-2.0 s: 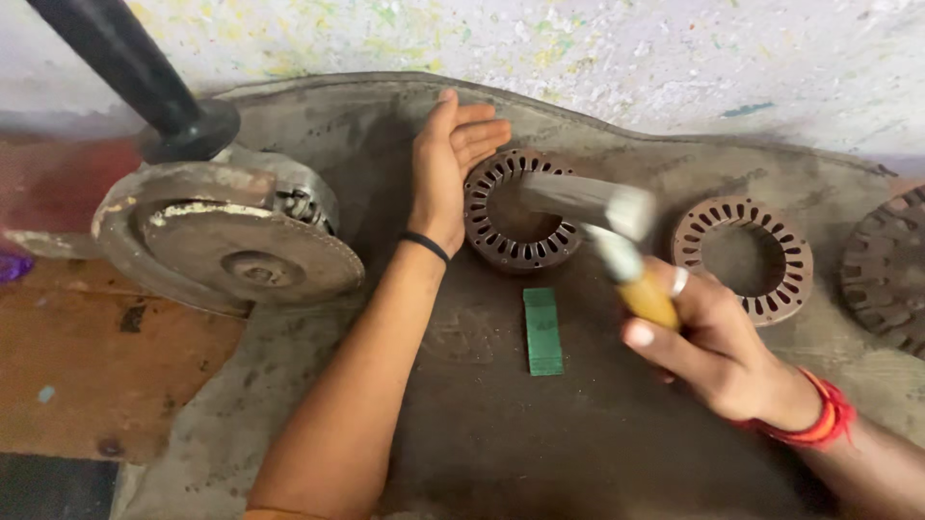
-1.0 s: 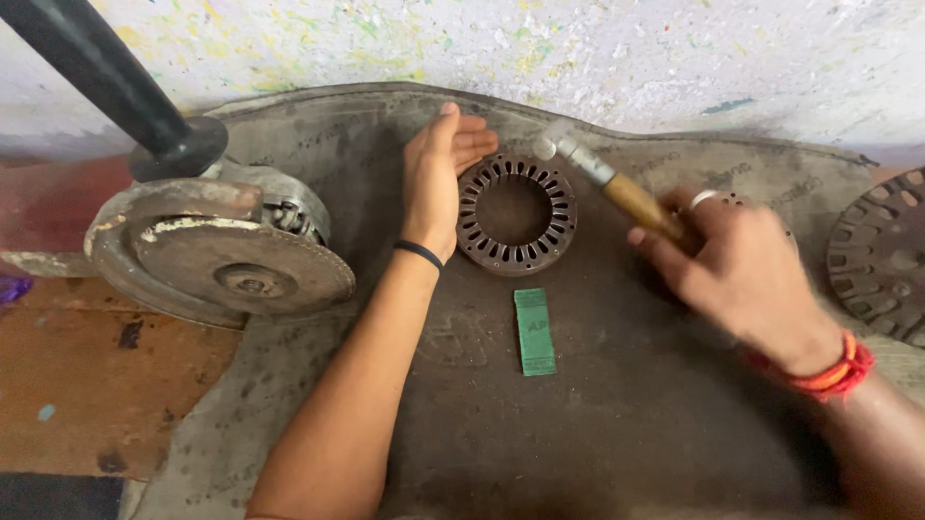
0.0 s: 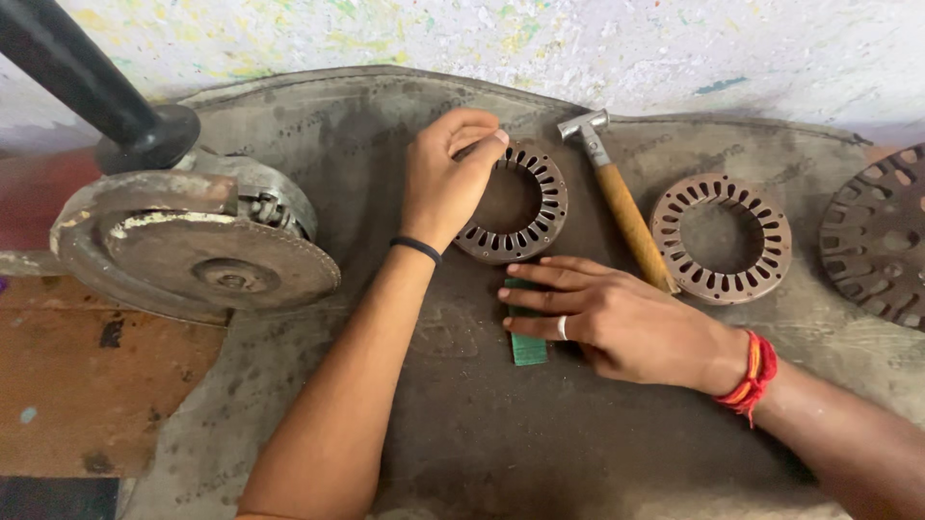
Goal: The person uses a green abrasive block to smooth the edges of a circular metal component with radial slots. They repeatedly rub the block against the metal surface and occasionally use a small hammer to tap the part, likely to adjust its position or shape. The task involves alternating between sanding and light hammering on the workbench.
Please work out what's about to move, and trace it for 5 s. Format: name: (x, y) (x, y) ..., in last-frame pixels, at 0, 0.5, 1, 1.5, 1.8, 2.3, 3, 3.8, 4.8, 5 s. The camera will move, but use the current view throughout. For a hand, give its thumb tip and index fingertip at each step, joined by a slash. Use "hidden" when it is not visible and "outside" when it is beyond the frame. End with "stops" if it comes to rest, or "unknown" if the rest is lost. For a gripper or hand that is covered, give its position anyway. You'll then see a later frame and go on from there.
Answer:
green abrasive strip: (526, 322) (564, 244) (563, 235) (548, 247) (562, 229) (562, 223) (542, 249) (531, 256) (551, 234) (557, 226)
slotted metal stator ring: (506, 201) (509, 203) (515, 218) (521, 214) (518, 217) stops
left hand: (500, 136)/(498, 126) (518, 158)/(507, 123) (529, 179)/(507, 142) (530, 165)/(526, 137) (526, 147)/(518, 131) (522, 140)/(516, 134) (513, 135)/(510, 133) (519, 165)/(515, 139) (508, 154)/(504, 137) (507, 155)/(505, 138)
right hand: (568, 343)/(504, 321) (597, 259)/(578, 237) (597, 256)/(584, 222) (549, 313)/(526, 262) (524, 356)/(537, 238) (523, 345)/(532, 234) (517, 367)/(525, 253) (514, 376)/(515, 256) (518, 368)/(526, 249) (518, 352)/(531, 235)

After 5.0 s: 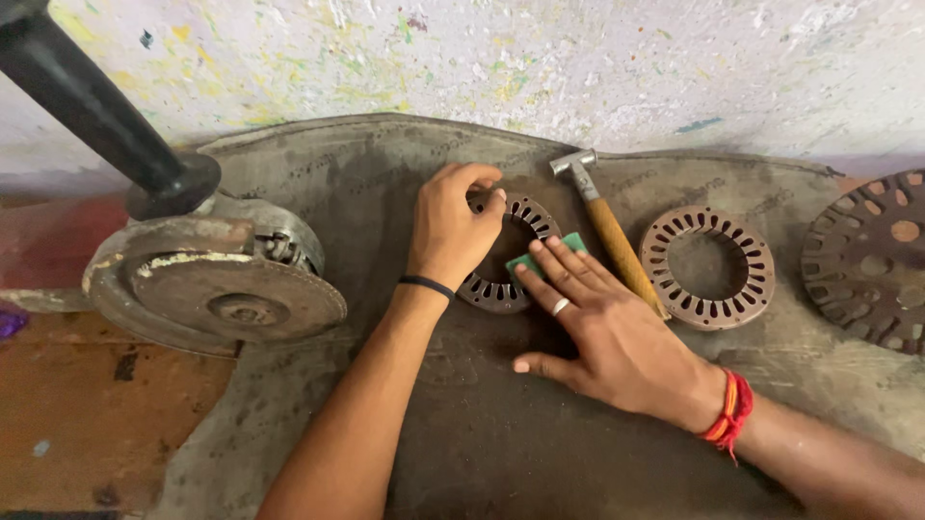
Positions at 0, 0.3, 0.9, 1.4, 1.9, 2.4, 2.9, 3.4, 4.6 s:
green abrasive strip: (545, 257) (547, 258) (514, 280) (529, 264) (511, 291) (538, 259) (515, 274) (530, 266) (538, 243)
left hand: (497, 191)/(495, 175) (496, 191)/(494, 176) (525, 219)/(518, 179) (519, 204)/(513, 180) (513, 225)/(520, 191) (479, 206)/(467, 169) (488, 187)/(484, 161) (496, 177)/(491, 160) (498, 184)/(495, 173)
right hand: (510, 380)/(520, 267) (509, 385)/(519, 272) (504, 427)/(490, 301) (506, 397)/(508, 276) (509, 401)/(494, 301) (513, 373)/(512, 273) (508, 383)/(495, 291) (503, 322)/(515, 273) (513, 341)/(532, 242)

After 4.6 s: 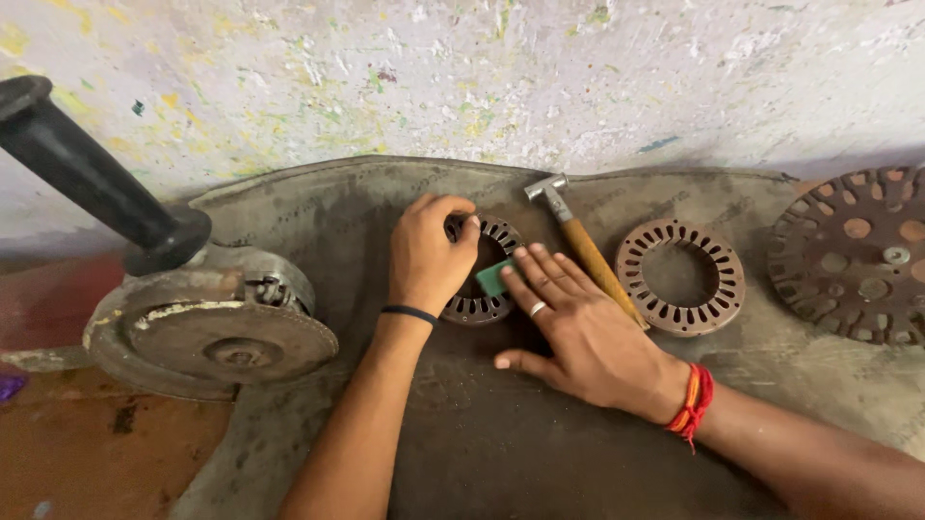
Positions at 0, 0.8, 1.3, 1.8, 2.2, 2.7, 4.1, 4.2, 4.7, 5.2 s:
green abrasive strip: (512, 272) (484, 304) (479, 310) (493, 286) (476, 309) (474, 318) (468, 329) (486, 293) (495, 285) (514, 273)
left hand: (472, 218)/(468, 208) (465, 211)/(461, 203) (469, 203)/(467, 201) (481, 238)/(471, 197) (460, 232)/(455, 204) (463, 233)/(464, 194) (485, 246)/(478, 198) (485, 245)/(477, 195) (460, 227)/(439, 184) (454, 203)/(442, 186)
right hand: (495, 369)/(507, 271) (487, 394)/(492, 291) (479, 413)/(482, 299) (482, 398)/(488, 291) (478, 396)/(481, 295) (473, 418)/(479, 309) (468, 428)/(472, 317) (480, 381)/(492, 284) (473, 407)/(485, 295) (481, 388)/(498, 291)

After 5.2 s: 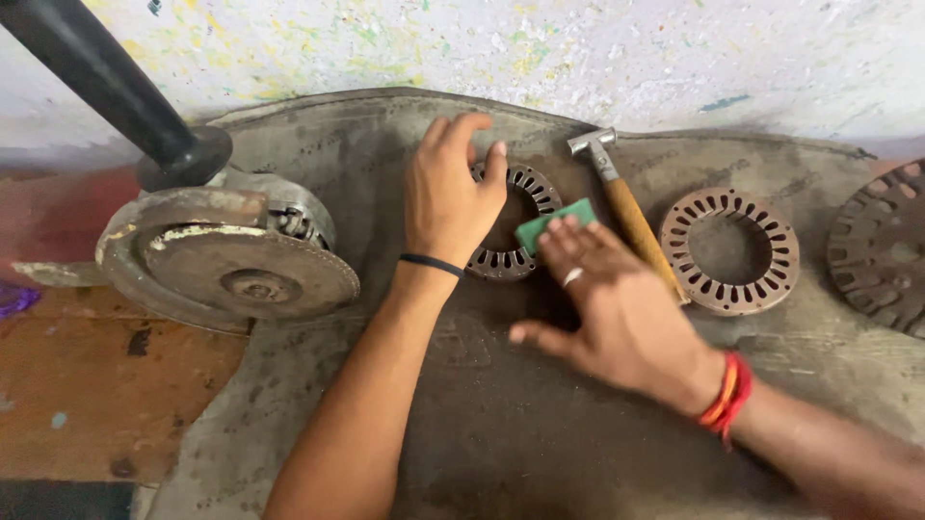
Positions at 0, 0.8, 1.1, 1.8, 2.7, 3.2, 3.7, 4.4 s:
small hammer with wooden handle: (630, 214) (630, 214) (630, 214) (630, 214) (610, 214) (595, 265) (616, 259) (629, 240)
green abrasive strip: (555, 228) (554, 228) (546, 229) (530, 312) stops
left hand: (499, 144)/(488, 124) (487, 136)/(468, 115) (488, 140)/(473, 119) (490, 141)/(478, 125) (455, 120)/(454, 123) (403, 111)/(435, 125) (404, 113)/(441, 127) (410, 114)/(443, 131)
right hand: (513, 345)/(540, 245) (519, 319)/(539, 238) (516, 326)/(530, 238) (537, 320)/(545, 306) (622, 232)/(587, 225) (610, 289)/(614, 273) (626, 258)/(621, 257) (662, 225)/(695, 266)

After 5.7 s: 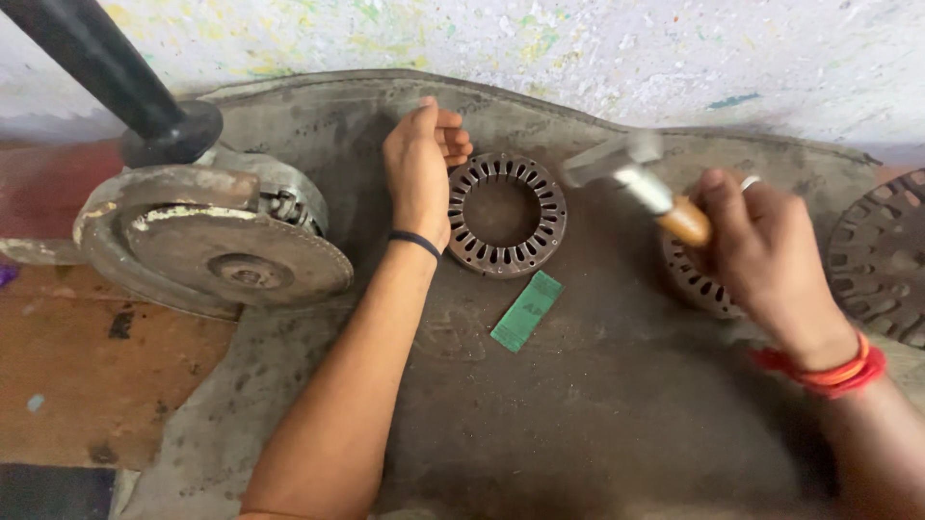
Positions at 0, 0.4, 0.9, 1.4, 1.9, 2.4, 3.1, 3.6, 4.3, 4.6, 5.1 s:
small hammer with wooden handle: (684, 221) (670, 229) (644, 239) (600, 260) (620, 237) (635, 221) (616, 272) (621, 263) (647, 247) (663, 240) (663, 240)
left hand: (424, 103)/(455, 124) (432, 105)/(459, 124) (432, 105)/(459, 126) (433, 106)/(464, 128) (432, 105)/(463, 127) (480, 124)/(480, 120) (525, 182)/(516, 137) (504, 170)/(483, 131) (494, 145)/(484, 136) (504, 153)/(493, 132) (517, 170)/(506, 133)
right hand: (698, 189)/(698, 216) (688, 193)/(693, 203) (603, 278)/(616, 277) (598, 271)/(617, 296) (616, 261)/(622, 272) (633, 258)/(625, 248) (612, 291)/(615, 265) (613, 284)/(608, 239) (626, 261)/(639, 196) (616, 282)/(604, 241) (542, 344)/(526, 315)

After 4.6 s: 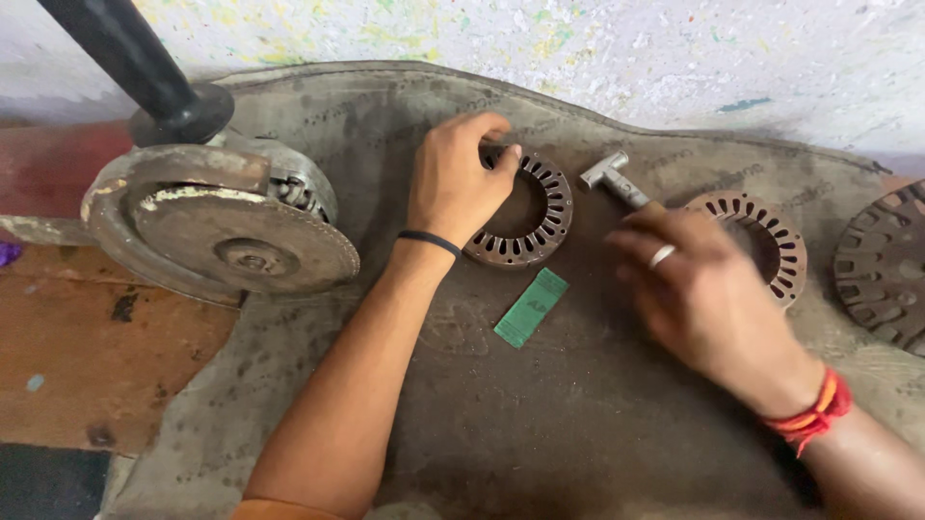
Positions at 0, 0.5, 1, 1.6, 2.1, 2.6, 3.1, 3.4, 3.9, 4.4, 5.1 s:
green abrasive strip: (530, 306) (526, 309) (534, 308) (529, 253) hidden hidden hidden hidden hidden hidden hidden
left hand: (514, 147)/(504, 126) (526, 164)/(517, 127) (528, 170)/(507, 123) (524, 169)/(509, 135) (523, 173)/(508, 142) (527, 171)/(517, 149) (527, 171)/(516, 153) stops
right hand: (625, 279)/(614, 238) (548, 339)/(533, 310) (545, 334)/(532, 307) (532, 303)/(517, 252) (497, 340)/(499, 251) (506, 352)/(522, 243) (503, 361)/(520, 247) (504, 365)/(521, 244) (515, 361)/(520, 248) (519, 365)/(516, 253) (525, 362)/(518, 248)

